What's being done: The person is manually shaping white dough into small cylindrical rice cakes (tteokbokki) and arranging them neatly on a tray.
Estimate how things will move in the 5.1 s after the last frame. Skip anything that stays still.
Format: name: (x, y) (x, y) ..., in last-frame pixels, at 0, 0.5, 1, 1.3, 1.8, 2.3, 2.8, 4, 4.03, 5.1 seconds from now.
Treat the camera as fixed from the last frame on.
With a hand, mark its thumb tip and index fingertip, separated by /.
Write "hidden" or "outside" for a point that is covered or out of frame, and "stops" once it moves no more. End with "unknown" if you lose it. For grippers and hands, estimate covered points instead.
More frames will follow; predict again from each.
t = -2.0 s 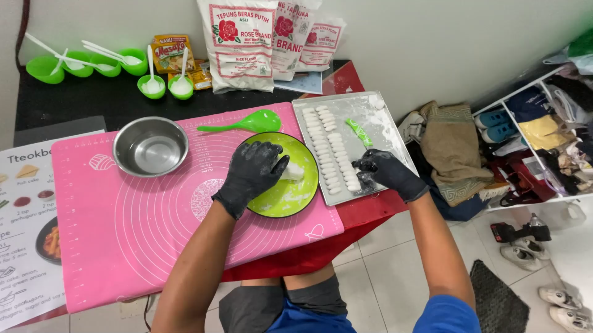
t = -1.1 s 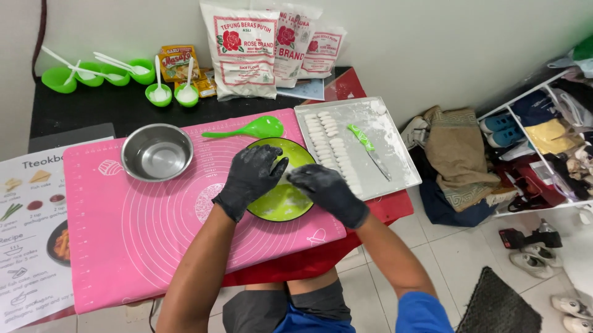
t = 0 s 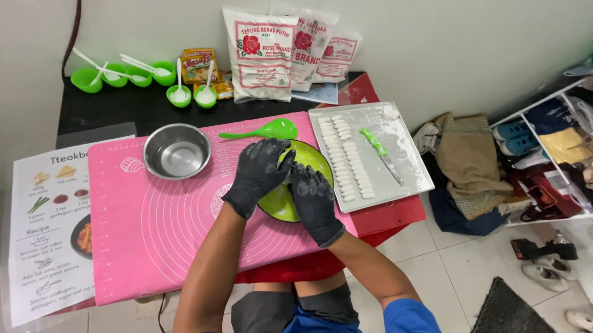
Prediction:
green-handled knife: (382, 154) (382, 154) (382, 154) (382, 154) (382, 154) (378, 146) (390, 138) (345, 173) (345, 175) (364, 160)
left hand: (292, 153)/(287, 142) (302, 160)/(296, 145) (296, 154)/(290, 145) (297, 158)/(291, 148) (290, 152)/(284, 142) (298, 157)/(293, 148) (297, 159)/(294, 149) (312, 173)/(311, 166) (314, 174)/(312, 167) (306, 183)/(301, 167)
right hand: (292, 184)/(296, 171) (292, 184)/(295, 177) (289, 196)/(293, 175) (289, 192)/(291, 175) (270, 188)/(277, 158) (376, 152)/(380, 129) (389, 140)/(394, 131) (364, 170)/(363, 163) (367, 170)/(363, 166) (364, 166)/(367, 154)

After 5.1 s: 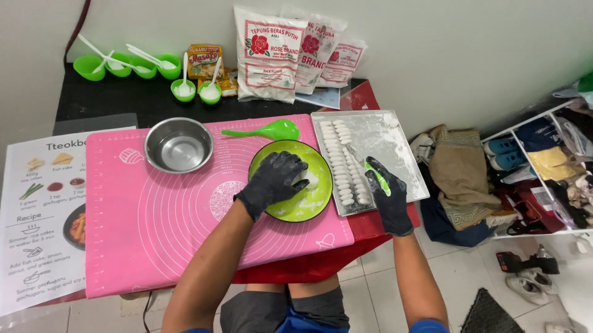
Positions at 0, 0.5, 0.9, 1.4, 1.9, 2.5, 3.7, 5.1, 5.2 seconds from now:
right hand: (366, 171)/(369, 160) (365, 172)/(367, 162) (365, 172)/(367, 161) (361, 174)/(363, 163) (363, 173)/(365, 164) (364, 174)/(365, 164) (365, 179)/(367, 169) stops

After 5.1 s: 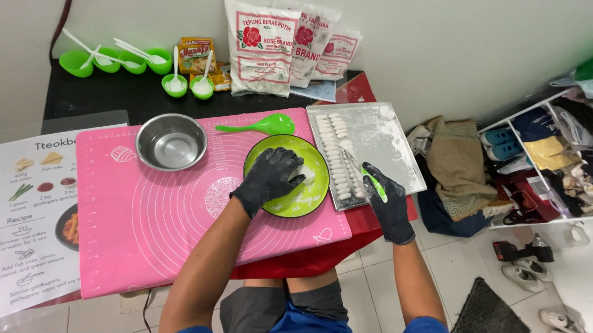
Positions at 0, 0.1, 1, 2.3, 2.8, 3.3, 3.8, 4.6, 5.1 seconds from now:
green-handled knife: (363, 170) (363, 171) (363, 177) (366, 179) (366, 182) (367, 183) (367, 185) (369, 187) (370, 190)
right hand: (363, 178)/(366, 164) (362, 178)/(365, 166) (361, 183)/(363, 173) (363, 188)/(367, 178) (365, 190)/(369, 180) (364, 194)/(369, 184) (366, 197)/(370, 186) stops

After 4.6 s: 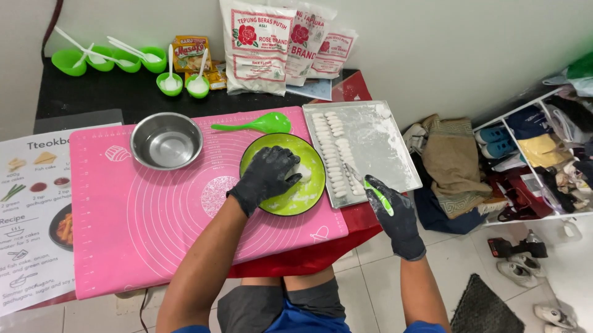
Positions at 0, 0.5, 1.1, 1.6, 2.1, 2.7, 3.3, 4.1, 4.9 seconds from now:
green-handled knife: (366, 184) (367, 187) (369, 189) (370, 191) (371, 194) (373, 197) (374, 200) (376, 207) (387, 199)
right hand: (364, 195)/(368, 184) (364, 197)/(369, 186) (366, 200)/(370, 188) (367, 202)/(371, 190) (369, 205)/(374, 193) (371, 211)/(377, 201) (371, 214)/(377, 203) (372, 221)/(379, 211) (390, 205)/(389, 193)

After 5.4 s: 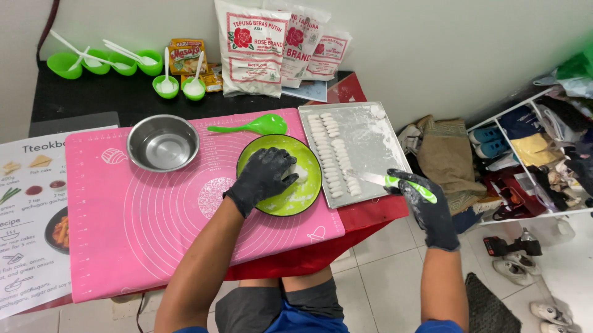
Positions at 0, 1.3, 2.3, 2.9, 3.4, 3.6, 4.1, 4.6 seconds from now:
green-handled knife: (389, 181) (366, 157) (357, 165) (360, 158) stops
left hand: (295, 178)/(292, 164) (301, 173)/(303, 162) (302, 168)/(308, 165) (296, 163)/(294, 159) (295, 164)/(289, 161) stops
right hand: (390, 183)/(391, 174) (366, 161)/(368, 151) (369, 164)/(363, 161) (358, 165)/(365, 153) (355, 165)/(360, 154) stops

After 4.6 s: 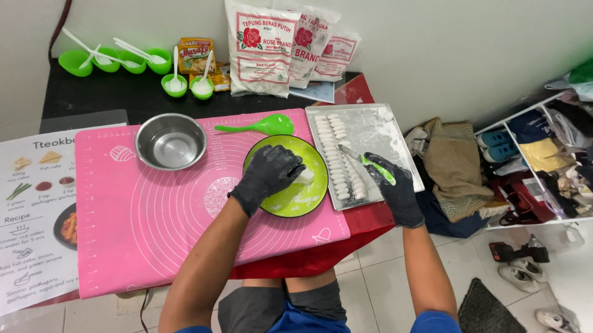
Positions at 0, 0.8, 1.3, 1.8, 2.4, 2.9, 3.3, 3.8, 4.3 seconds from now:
green-handled knife: (365, 161) (365, 170) (377, 164) (371, 164) (366, 167) (368, 168) (374, 170) (363, 174) (372, 166)
left hand: (302, 167)/(296, 164) (314, 175)/(321, 155) (305, 171)/(304, 166) (304, 171)/(302, 163) (302, 171)/(302, 163) (303, 171)/(303, 162) (309, 171)/(314, 153) (315, 175)/(317, 169) (304, 169)/(308, 162)
right hand: (362, 167)/(367, 157) (377, 170)/(372, 166) (386, 163)/(384, 156) (372, 169)/(377, 162) (362, 174)/(366, 167) (364, 173)/(369, 164) (379, 172)/(378, 164) (378, 174)/(373, 170) (372, 171)/(379, 160)

